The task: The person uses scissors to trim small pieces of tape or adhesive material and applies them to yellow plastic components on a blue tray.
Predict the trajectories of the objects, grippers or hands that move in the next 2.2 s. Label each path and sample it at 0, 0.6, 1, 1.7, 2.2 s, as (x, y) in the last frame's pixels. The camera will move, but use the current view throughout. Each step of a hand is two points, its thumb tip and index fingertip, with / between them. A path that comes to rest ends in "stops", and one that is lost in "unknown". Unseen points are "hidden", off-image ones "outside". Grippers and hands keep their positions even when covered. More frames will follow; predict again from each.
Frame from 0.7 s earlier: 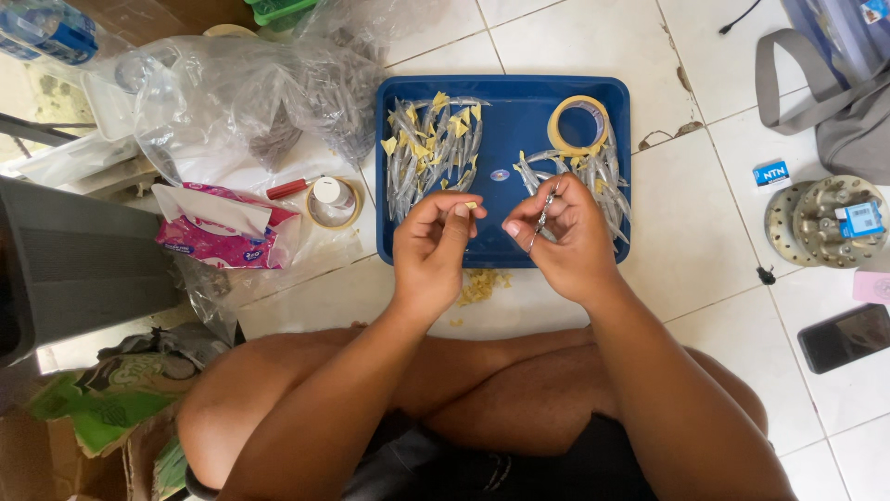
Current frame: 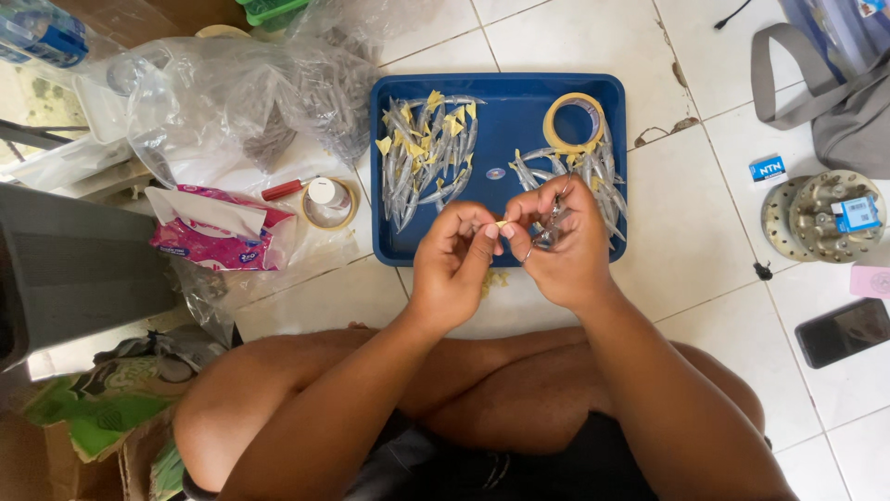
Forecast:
small metal scissors: (548, 225) (573, 220) (558, 211) (477, 221) (589, 175)
gray plastic lure with yellow tape: (492, 227) (495, 228) (486, 227) (450, 209) (443, 217)
left hand: (492, 226)/(495, 223) (500, 232)/(496, 198) (504, 232)/(485, 202) (471, 209)/(457, 204) (425, 175)/(412, 165)
right hand: (503, 223)/(540, 213) (517, 216)/(557, 203) (512, 212)/(553, 196) (476, 233)/(481, 212) (585, 197)/(591, 183)

